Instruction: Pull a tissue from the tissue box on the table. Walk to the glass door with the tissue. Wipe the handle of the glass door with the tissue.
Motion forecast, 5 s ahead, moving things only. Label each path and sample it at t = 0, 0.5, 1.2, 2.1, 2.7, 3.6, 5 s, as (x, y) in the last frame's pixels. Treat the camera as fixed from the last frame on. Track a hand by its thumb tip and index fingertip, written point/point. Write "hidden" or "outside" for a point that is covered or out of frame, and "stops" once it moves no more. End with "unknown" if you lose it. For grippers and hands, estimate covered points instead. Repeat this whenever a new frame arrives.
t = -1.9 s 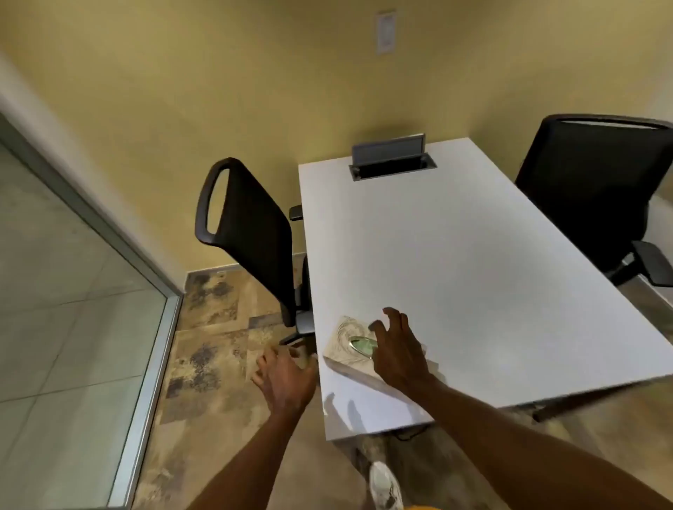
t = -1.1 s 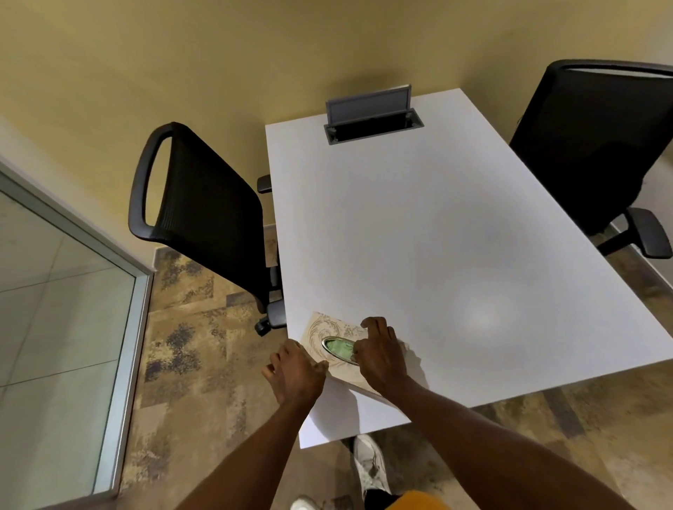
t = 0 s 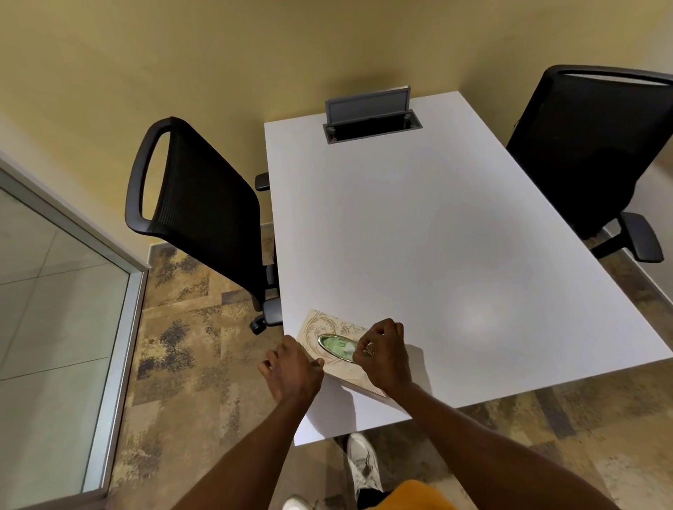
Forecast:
white tissue: hidden (340, 341) (187, 430) outside outside outside outside
left hand: (320, 359)/(292, 346) (319, 348)/(296, 346) (182, 432)/(179, 436) outside outside unknown
right hand: (358, 352)/(362, 351) (352, 335)/(353, 339) (182, 411)/(186, 409) outside outside outside outside

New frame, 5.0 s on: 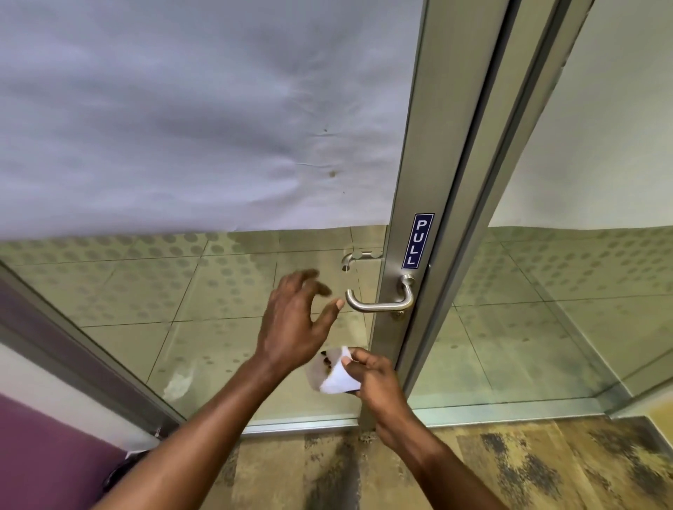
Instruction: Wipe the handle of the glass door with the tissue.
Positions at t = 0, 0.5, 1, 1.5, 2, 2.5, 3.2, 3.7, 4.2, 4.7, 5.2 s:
white tissue: (335, 371) (368, 358) (367, 369) (378, 379) (405, 342) (411, 296) (402, 288) (399, 295) (392, 309) (352, 305) hidden
left hand: (338, 301)/(325, 294) (359, 373)/(354, 368) (335, 364)/(354, 364) (365, 369)/(366, 363) (369, 325)/(365, 325) (365, 226)/(364, 213) (362, 200)/(341, 140) (362, 198)/(340, 140) (360, 195)/(334, 138) (361, 196)/(334, 137) (363, 202)/(341, 144)
right hand: (343, 361)/(330, 356) (384, 344)/(373, 336) (398, 370)/(386, 364) (383, 374)/(383, 358) (403, 344)/(413, 333) (417, 300)/(412, 288) (416, 303)/(399, 289) (428, 311)/(404, 294) (398, 316)/(383, 286) (355, 310)/(360, 278) (344, 295)/(355, 275)

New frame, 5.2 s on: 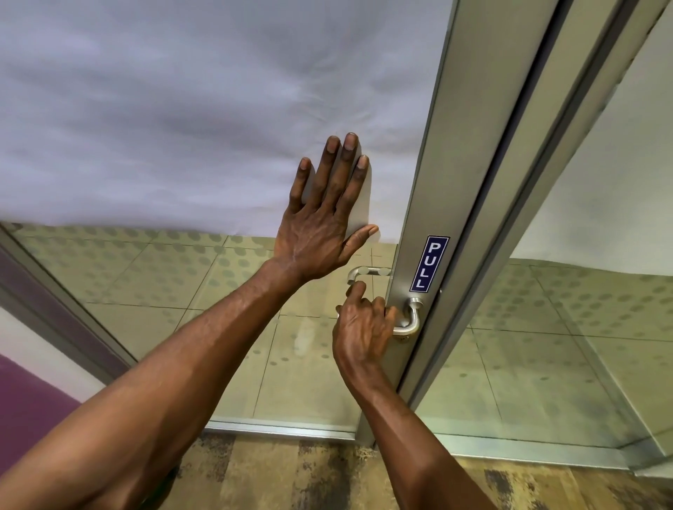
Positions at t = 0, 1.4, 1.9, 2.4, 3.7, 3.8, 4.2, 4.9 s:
white tissue: hidden (413, 322) (408, 321) (367, 323) (424, 312) (420, 306) (419, 306) (408, 317)
right hand: (345, 312)/(358, 293) (414, 337)/(423, 315) (407, 335)/(411, 325) (363, 339)/(365, 328) (421, 322)/(432, 314) (420, 319)/(428, 307) (422, 325)/(419, 307) (407, 339)/(406, 321)

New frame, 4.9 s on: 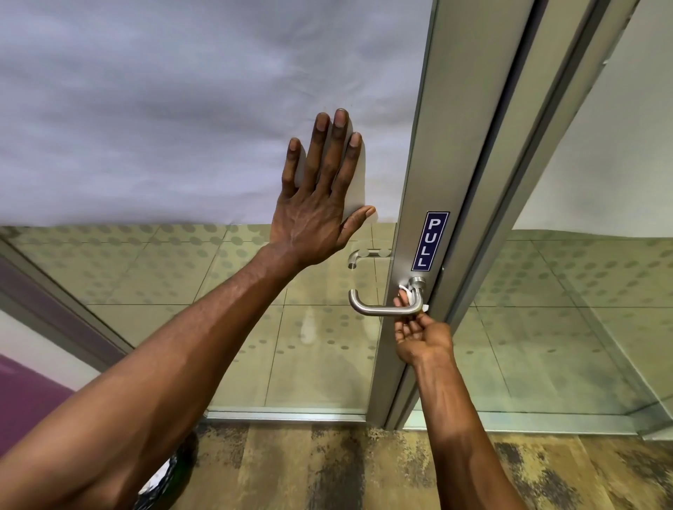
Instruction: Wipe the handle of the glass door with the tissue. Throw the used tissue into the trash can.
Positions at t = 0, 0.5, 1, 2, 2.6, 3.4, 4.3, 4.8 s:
white tissue: (411, 297) (444, 312) (425, 289) (396, 303) (394, 337) (242, 412) (196, 469) outside
left hand: (369, 199)/(342, 133) (367, 198)/(342, 133) (368, 200)/(343, 134) (369, 201)/(342, 132) (354, 243)/(340, 166) (241, 411)/(242, 418) (199, 485)/(195, 471) outside
right hand: (411, 318)/(409, 301) (448, 319)/(450, 312) (428, 303)/(434, 282) (408, 311)/(393, 293) (410, 341)/(416, 330) (251, 404)/(248, 400) (209, 460)/(208, 445) outside

